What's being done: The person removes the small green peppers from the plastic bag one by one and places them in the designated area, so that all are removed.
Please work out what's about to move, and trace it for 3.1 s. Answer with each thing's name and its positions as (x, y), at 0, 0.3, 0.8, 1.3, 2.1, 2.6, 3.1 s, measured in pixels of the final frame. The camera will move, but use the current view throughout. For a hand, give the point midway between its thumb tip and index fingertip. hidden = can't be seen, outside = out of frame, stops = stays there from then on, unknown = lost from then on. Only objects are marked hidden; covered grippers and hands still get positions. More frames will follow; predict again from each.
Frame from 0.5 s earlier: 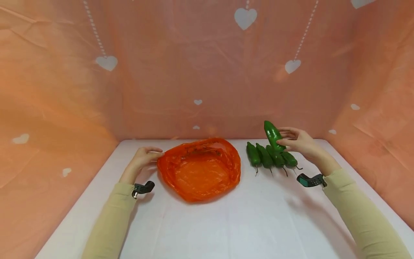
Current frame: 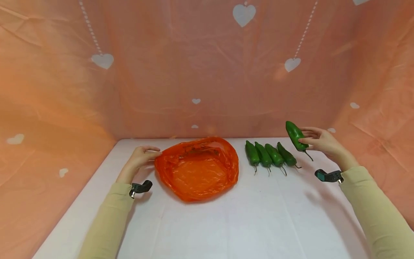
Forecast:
small green pepper: (296, 136) (303, 140) (302, 146) (298, 152) (297, 156) stops
right hand: (297, 135) (304, 138) (302, 145) (298, 151) (298, 154) (299, 155) (302, 153)

